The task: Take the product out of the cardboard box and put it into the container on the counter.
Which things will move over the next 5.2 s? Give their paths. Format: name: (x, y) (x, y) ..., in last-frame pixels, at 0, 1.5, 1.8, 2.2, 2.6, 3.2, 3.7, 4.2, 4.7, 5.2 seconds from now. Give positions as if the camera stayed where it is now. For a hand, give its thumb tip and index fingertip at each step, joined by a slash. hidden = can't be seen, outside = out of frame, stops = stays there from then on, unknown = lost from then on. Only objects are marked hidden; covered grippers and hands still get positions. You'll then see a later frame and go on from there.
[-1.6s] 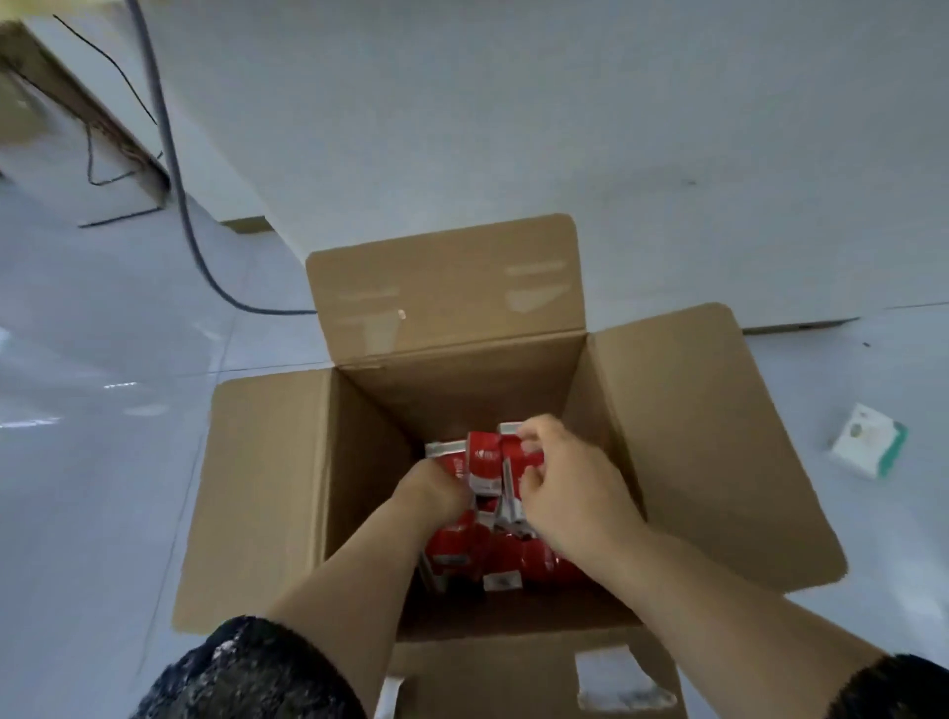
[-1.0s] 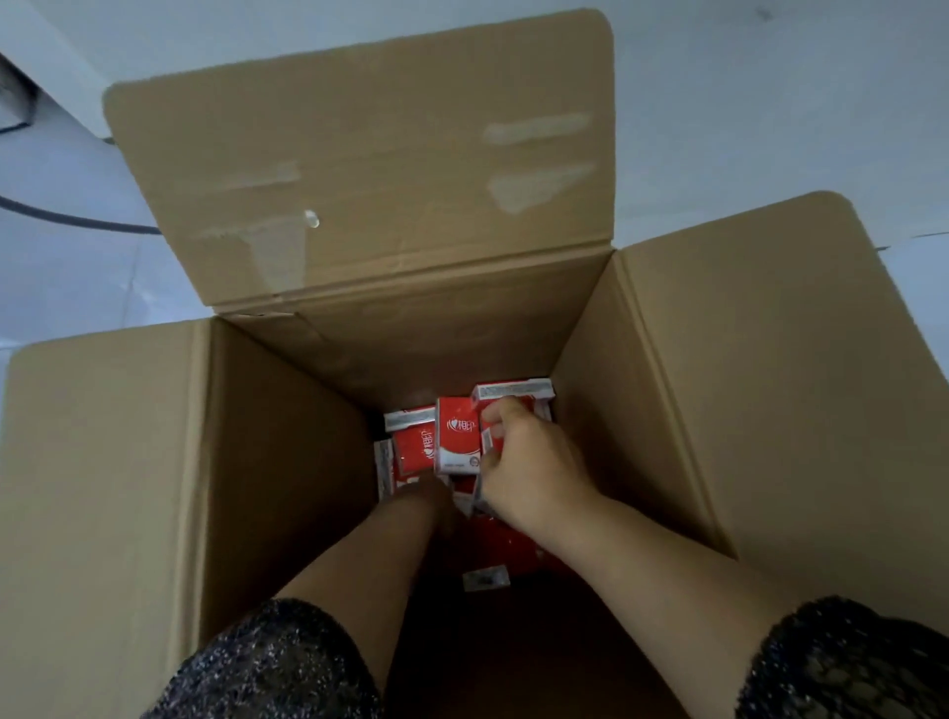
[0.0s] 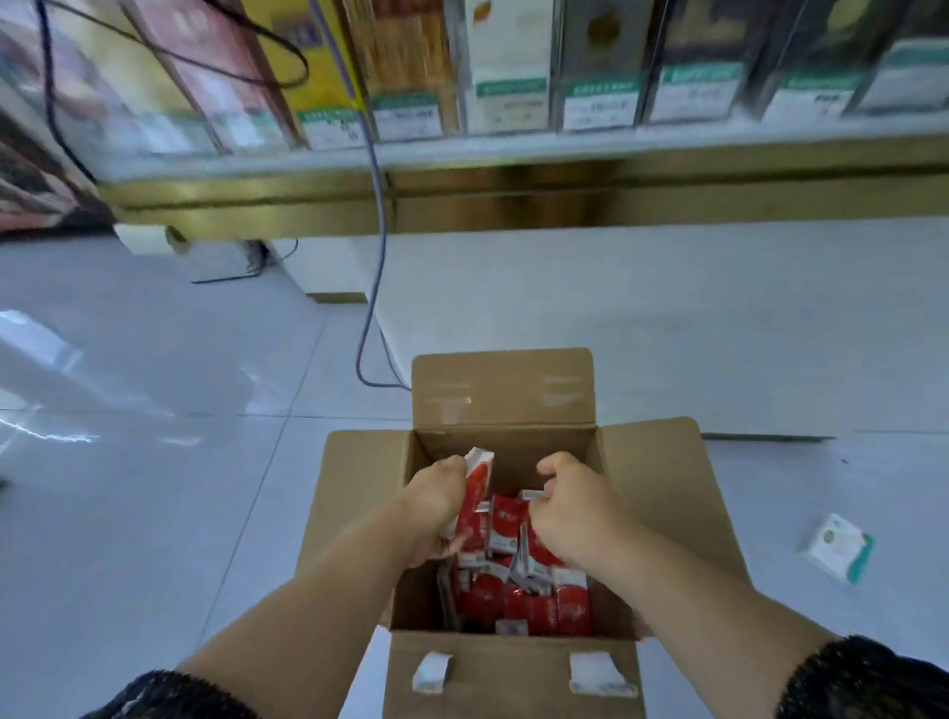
red and white tissue pack: (472, 501) hidden hidden outside outside hidden hidden hidden hidden hidden

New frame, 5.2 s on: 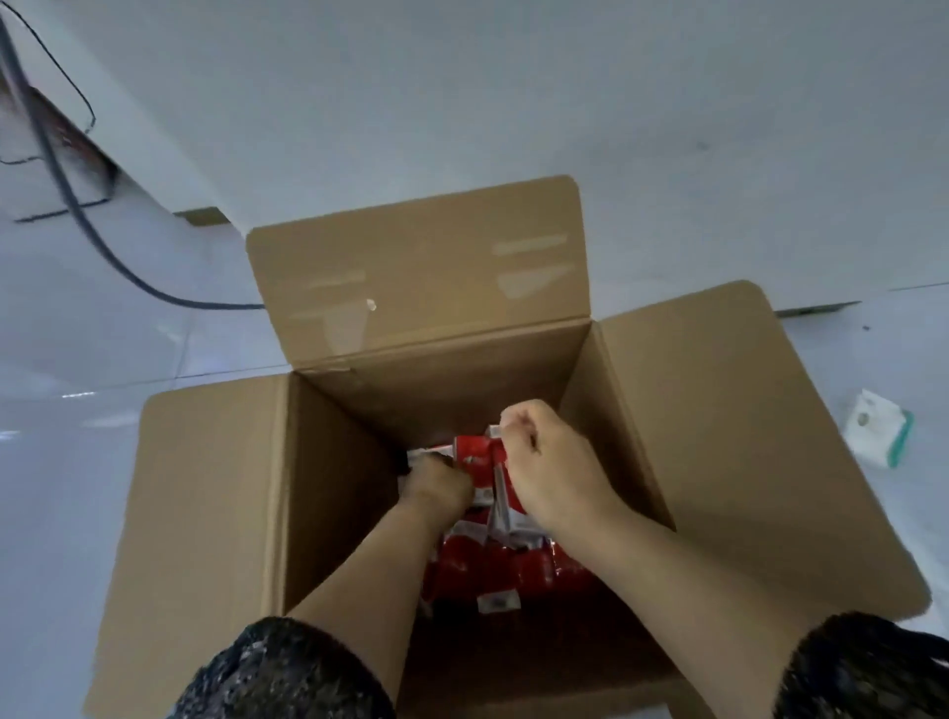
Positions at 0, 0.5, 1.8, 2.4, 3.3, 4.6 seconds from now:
left hand: (458, 473)/(458, 475) (489, 464)/(492, 474) unknown

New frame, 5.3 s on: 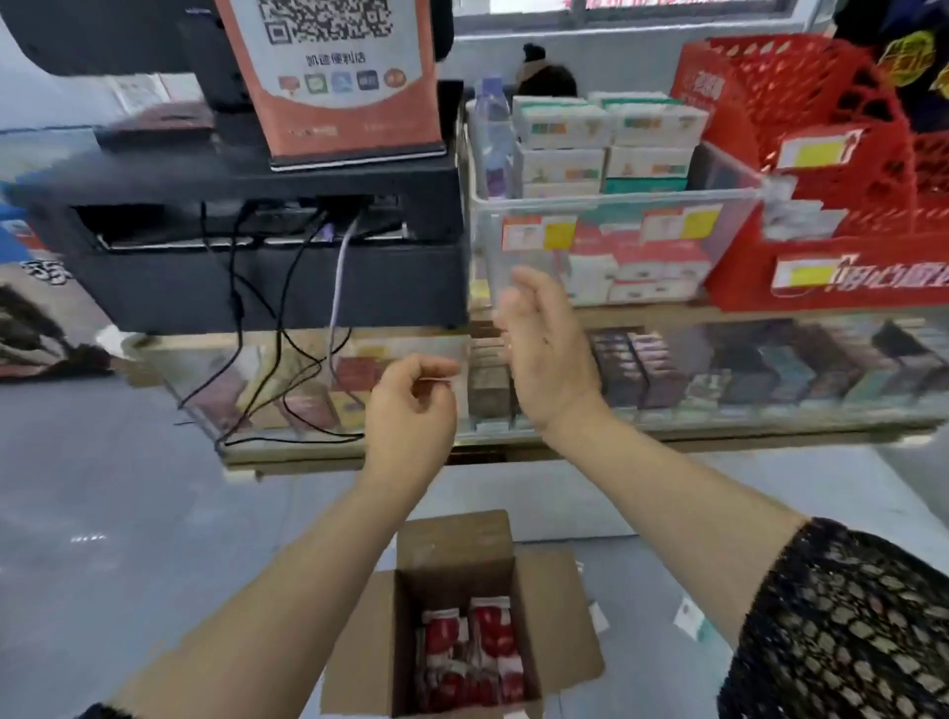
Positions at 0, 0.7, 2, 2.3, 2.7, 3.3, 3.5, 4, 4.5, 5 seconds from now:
red and white tissue pack: hidden hidden hidden (463, 616) (443, 551) (519, 196) outside outside (542, 201) (532, 235)
left hand: (439, 380)/(458, 369) (459, 612)/(469, 608) (483, 630)/(475, 626) (457, 615)/(460, 611) (439, 574)/(445, 558) (516, 257)/(554, 198) (589, 83)/outside (595, 33)/outside (497, 9)/outside (481, 42)/outside
right hand: (507, 286)/(502, 268) (489, 562)/(481, 549) (482, 577)/(478, 568) (484, 579)/(476, 567) (481, 535)/(469, 519) (622, 52)/outside outside outside (543, 176)/(506, 163) (536, 216)/(502, 219)

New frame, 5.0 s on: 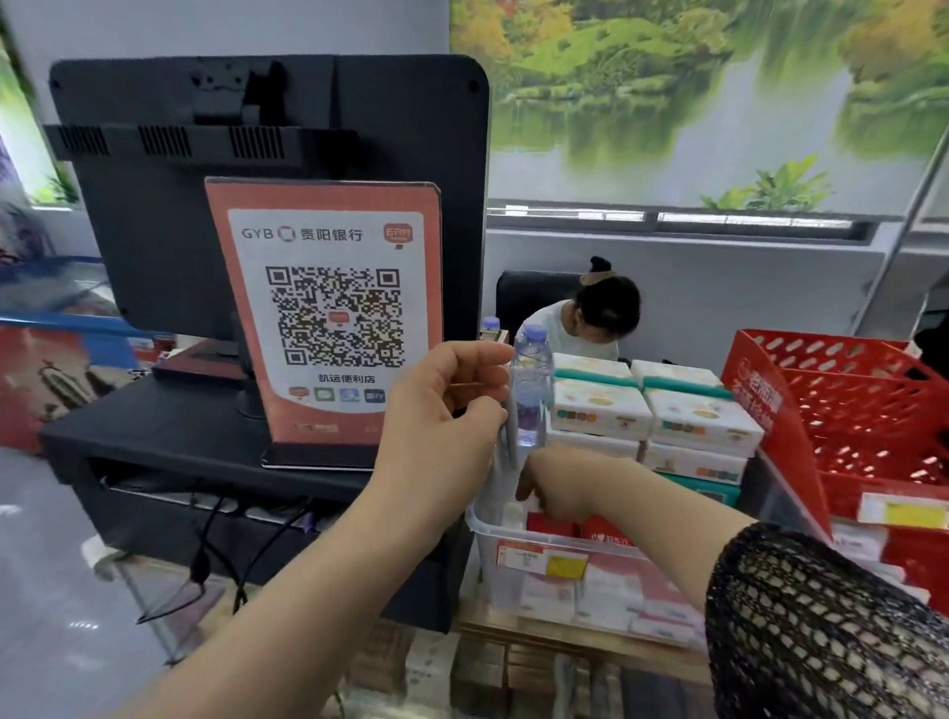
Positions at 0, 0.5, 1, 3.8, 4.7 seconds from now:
left hand: (481, 408)/(517, 359) (475, 411)/(514, 363) (471, 437)/(503, 392) outside outside
right hand: (552, 505)/(517, 493) (524, 521)/(513, 517) (533, 471)/(508, 458) outside outside

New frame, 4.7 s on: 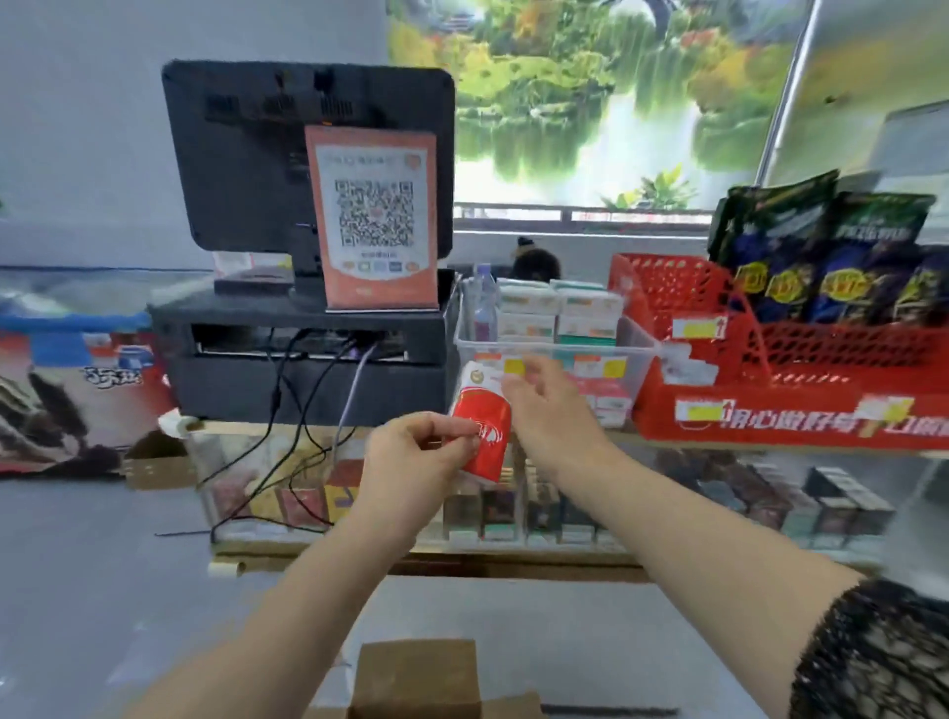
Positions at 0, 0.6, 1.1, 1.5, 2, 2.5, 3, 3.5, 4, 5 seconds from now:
red and white tissue pack: (482, 420) (507, 236) (506, 334) (508, 373) hidden hidden hidden hidden hidden hidden
left hand: (476, 437)/(479, 430) (498, 254)/(510, 244) (450, 250)/(466, 225) (464, 259)/(481, 233) (464, 263)/(483, 239) (463, 274)/(481, 250) (462, 273)/(456, 243) (416, 443)/(421, 423) (411, 711)/(421, 705) outside
right hand: (505, 365)/(513, 348) (498, 208)/(519, 198) (486, 314)/(497, 300) (487, 364)/(503, 354) (491, 378)/(483, 377) (487, 354)/(483, 352) (504, 231)/(492, 237) (439, 368)/(430, 392) (441, 670)/(428, 674) outside

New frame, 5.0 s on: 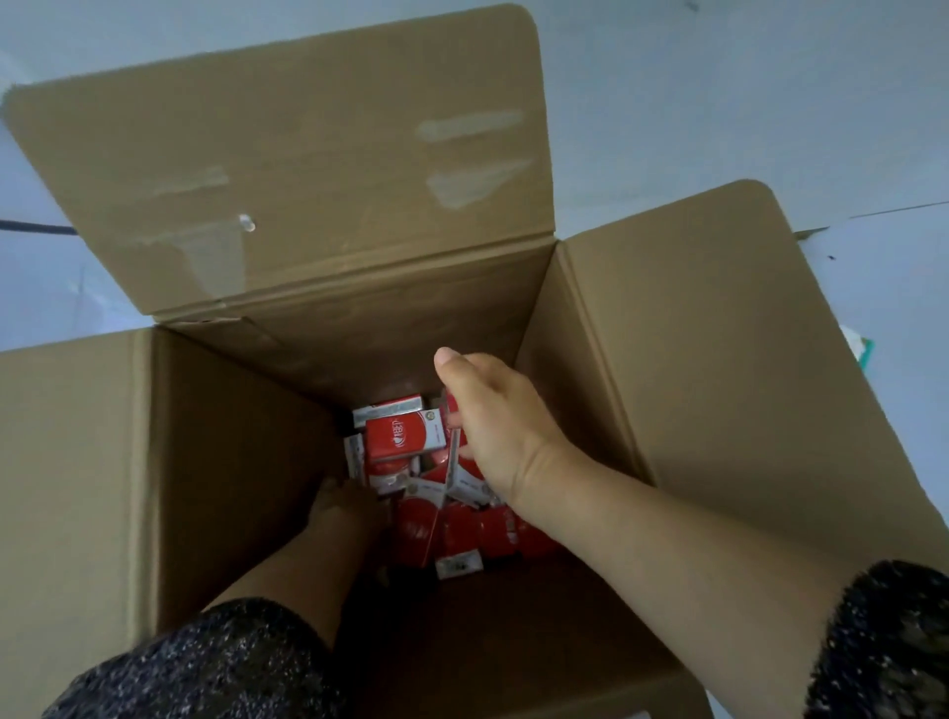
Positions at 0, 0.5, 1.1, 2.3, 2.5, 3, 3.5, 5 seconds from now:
left hand: (390, 520)/(386, 485) (389, 472)/(373, 452) unknown
right hand: (436, 342)/(431, 378) (373, 258)/(368, 325) unknown

